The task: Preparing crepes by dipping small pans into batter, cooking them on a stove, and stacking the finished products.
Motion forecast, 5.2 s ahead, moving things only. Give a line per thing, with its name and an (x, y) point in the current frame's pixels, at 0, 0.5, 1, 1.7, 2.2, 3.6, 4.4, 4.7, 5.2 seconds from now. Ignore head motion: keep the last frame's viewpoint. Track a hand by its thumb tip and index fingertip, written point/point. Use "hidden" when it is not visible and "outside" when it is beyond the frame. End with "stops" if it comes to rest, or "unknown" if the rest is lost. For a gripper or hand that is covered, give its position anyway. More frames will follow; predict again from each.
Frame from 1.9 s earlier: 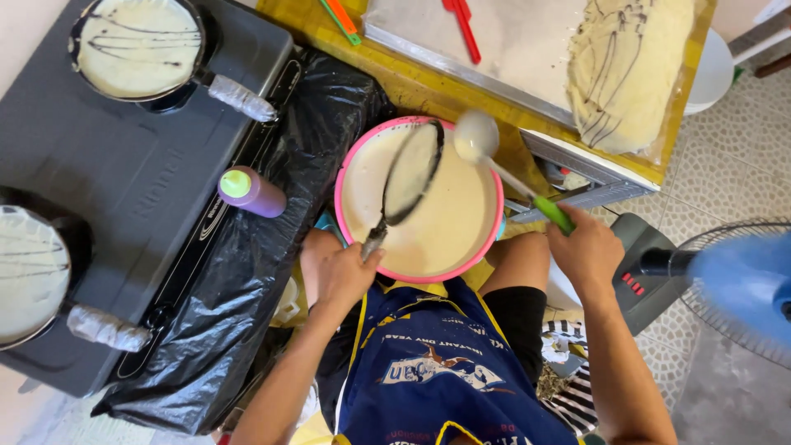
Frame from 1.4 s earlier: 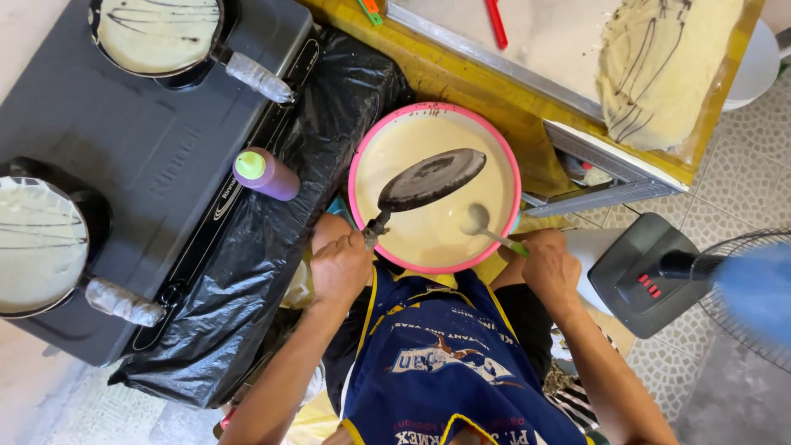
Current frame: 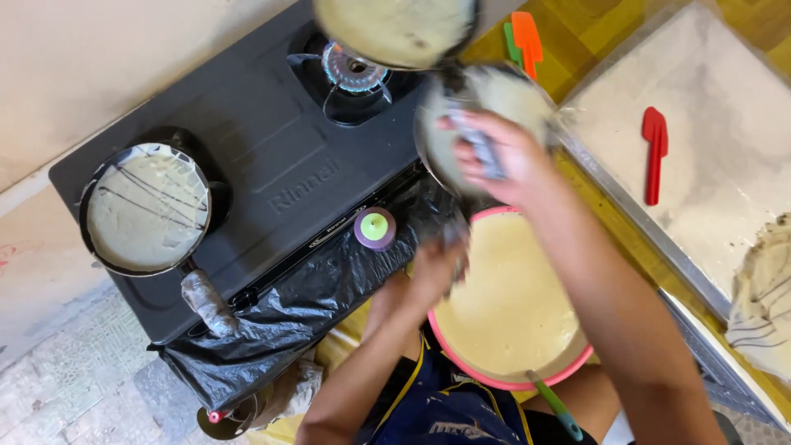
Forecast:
small black frying pan with wrapped handle: (484, 130) (360, 65) (349, 77) stops
small black frying pan with wrapped handle: (395, 22) (693, 237) outside (622, 192) (233, 251) (446, 247) (499, 243) (633, 325) outside
purple squeeze bottle with green cap: (374, 227) (374, 227) (374, 227) (374, 227) (373, 230) (605, 299) (398, 213) stops
red silicone spatula: (654, 152) (654, 152) (654, 152) (654, 152) (654, 152) (654, 152) (666, 148) outside outside
left hand: (464, 237)/(464, 257) (397, 132)/(410, 145) (476, 299)/(489, 321) (604, 390)/(588, 320) (299, 385)/(296, 397) (417, 371)/(408, 379) (449, 349)/(434, 366) (548, 379)/(528, 385) outside
right hand: (465, 121)/(441, 128) (719, 395)/(679, 367) (782, 413)/outside (620, 351)/(565, 344) (351, 261)/(384, 202) (588, 294)/(624, 272) (648, 183)/(659, 161) (715, 345)/(731, 320) outside

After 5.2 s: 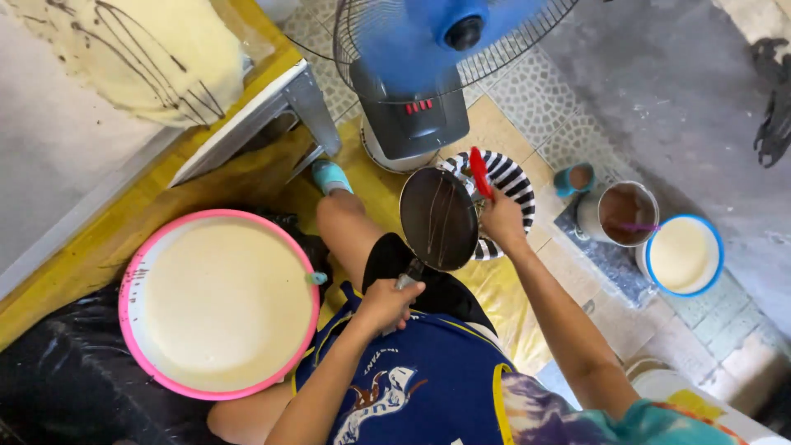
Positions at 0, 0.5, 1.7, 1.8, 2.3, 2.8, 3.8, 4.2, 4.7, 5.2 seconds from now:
small black frying pan with wrapped handle: (439, 219) (447, 216) (173, 406) (175, 402) (176, 396) (158, 362) (142, 357) (152, 343) (190, 327) (180, 316)
ladle with green handle: (316, 278) (316, 278) (316, 278) (316, 278) (254, 261) (218, 284) (87, 420) (136, 368) (183, 282) (92, 356)
red silicone spatula: (481, 176) (510, 199) outside outside stops
left hand: (420, 285)/(413, 303) (424, 280)/(416, 299) outside outside (252, 443)/outside (228, 422)/(229, 436) (265, 370)/(281, 371) (216, 387)/(246, 387) (264, 404)/(273, 410) (290, 376)/(296, 378)
right hand: (486, 201)/(487, 191) (519, 222)/(519, 215) (48, 263)/(41, 237) (182, 286)/(184, 260) (283, 235)/(279, 233) (269, 243)/(251, 225) (193, 343)/(151, 363) (232, 313)/(186, 324) (270, 258)/(243, 243) (207, 308)/(165, 316)

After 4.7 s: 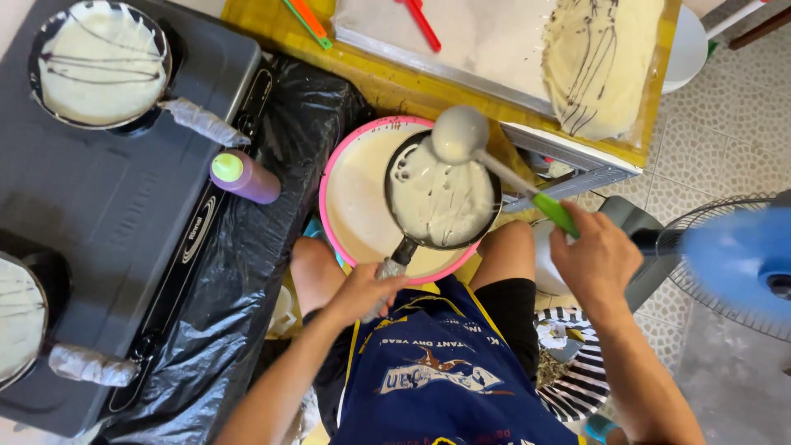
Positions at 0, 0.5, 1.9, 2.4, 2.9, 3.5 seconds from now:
small black frying pan with wrapped handle: (442, 190) (450, 178) (453, 174) (394, 188) (391, 168) (326, 203)
ladle with green handle: (507, 174) (497, 154) (480, 162) (507, 181) (479, 242) (479, 256)
left hand: (406, 278)/(396, 287) (436, 286)/(431, 291) (421, 290)/(413, 292) (376, 282)/(361, 294) (386, 295)/(377, 293) (346, 335)/(344, 339)
right hand: (560, 227)/(566, 203) (578, 213)/(564, 189) (568, 215)/(550, 195) (551, 229)/(560, 206) (511, 264)/(504, 257) (442, 279)/(458, 238)

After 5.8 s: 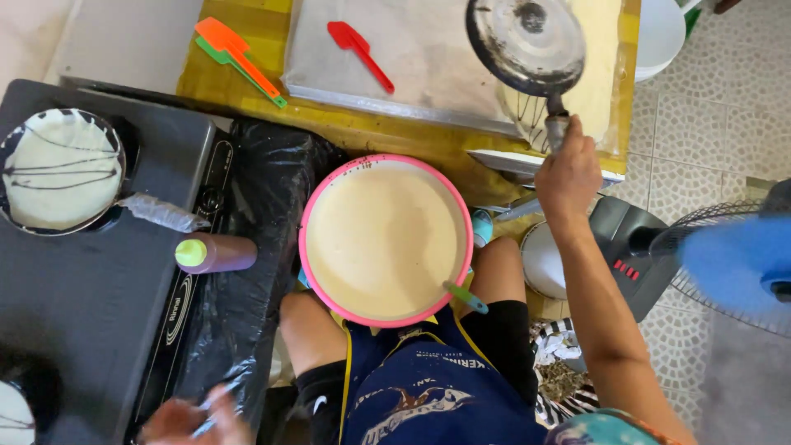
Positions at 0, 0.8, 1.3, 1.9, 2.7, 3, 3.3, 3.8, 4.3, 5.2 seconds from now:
small black frying pan with wrapped handle: (525, 40) (69, 420) (298, 292) (406, 265) (10, 400) (194, 272) (316, 193) (590, 346) (644, 382) (633, 395)
purple squeeze bottle with green cap: (216, 253) (224, 256) (381, 270) (471, 251) (212, 294) stops
red silicone spatula: (360, 54) (360, 54) (360, 54) (360, 54) (360, 54) (347, 51) (402, 52) (637, 379) (717, 431) (687, 434)
left hand: (258, 370)/(220, 382) outside (312, 393)/(318, 400) (393, 352)/(388, 365) (193, 424)/(189, 418) (266, 369)/(263, 366) (335, 300)/(333, 319) (538, 383)/(516, 386) (575, 406)/(552, 417) (580, 425)/(554, 421)
right hand: (553, 162)/(572, 121) (214, 303)/(225, 236) (353, 293)/(361, 249) (470, 298)/(485, 254) (208, 327)/(206, 266) (362, 95)/(365, 79) (431, 103)/(424, 73) (625, 401)/(626, 397) (663, 444)/(659, 439) outside

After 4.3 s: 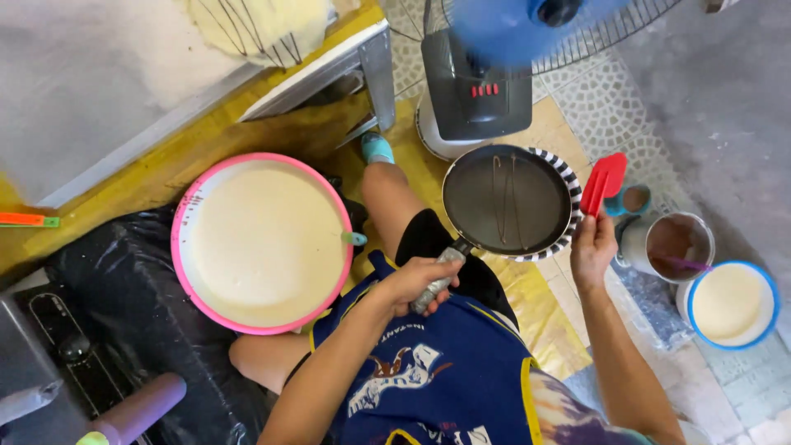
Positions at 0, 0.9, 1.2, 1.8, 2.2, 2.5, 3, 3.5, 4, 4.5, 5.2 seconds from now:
small black frying pan with wrapped handle: (507, 200) (521, 212) (520, 223) (516, 223) (551, 226) (479, 191) (209, 321) (198, 329) (200, 313) (185, 294) (176, 289)
ladle with green handle: (353, 239) (353, 239) (353, 239) (353, 239) (353, 239) (353, 239) (353, 239) (338, 238) (295, 197) (221, 259) (161, 287)
red silicone spatula: (601, 185) (551, 217) (546, 191) (594, 213) (435, 185) (330, 167) (114, 128) (103, 133) stops
left hand: (461, 266)/(457, 286) (488, 272)/(474, 282) (488, 286)/(472, 291) (473, 279)/(459, 291) (469, 279)/(464, 301) (399, 293)/(409, 312) (285, 401)/(287, 403) (266, 397)/(278, 404) (255, 383)/(253, 399) (226, 353)/(246, 360) (267, 340)/(285, 329)
right hand: (585, 223)/(581, 221) (557, 252)/(559, 240) (546, 221)/(548, 219) (591, 237)/(593, 238) (556, 247)/(550, 240) (528, 200)/(523, 194) (161, 136)/(138, 118) (359, 234)/(364, 233) (334, 168)/(331, 157) (291, 227)/(260, 220) (237, 259)/(205, 265)

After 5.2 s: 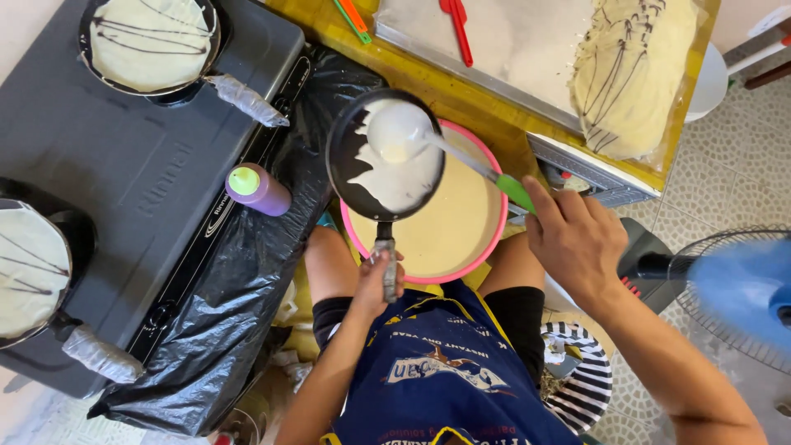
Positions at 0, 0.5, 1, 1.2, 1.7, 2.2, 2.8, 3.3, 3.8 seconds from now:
small black frying pan with wrapped handle: (150, 41) (150, 41) (150, 41) (150, 41) (150, 41) (150, 41) (150, 41) outside (566, 104)
small black frying pan with wrapped handle: (386, 155) (444, 181) (463, 187) (475, 190) (423, 181) (439, 205) (404, 179) (168, 16) (159, 40)
ladle with green handle: (467, 161) (493, 171) (526, 177) (519, 175) (512, 228) (481, 256) (493, 265) stops
left hand: (386, 250)/(399, 258) (407, 226)/(408, 250) (416, 266)/(410, 279) (424, 272)/(419, 286) (371, 257)/(347, 256) (379, 255)/(367, 265) (397, 258)/(397, 272) (259, 95)/(274, 106) (216, 91)/(237, 99)
right hand: (541, 206)/(531, 188) (550, 228)/(551, 200) (577, 242)/(580, 214) (579, 242)/(578, 215) (557, 261)/(555, 248) (500, 274)/(503, 269) (284, 100)/(295, 106) (348, 25)/(319, 40) (603, 210)/(580, 209)

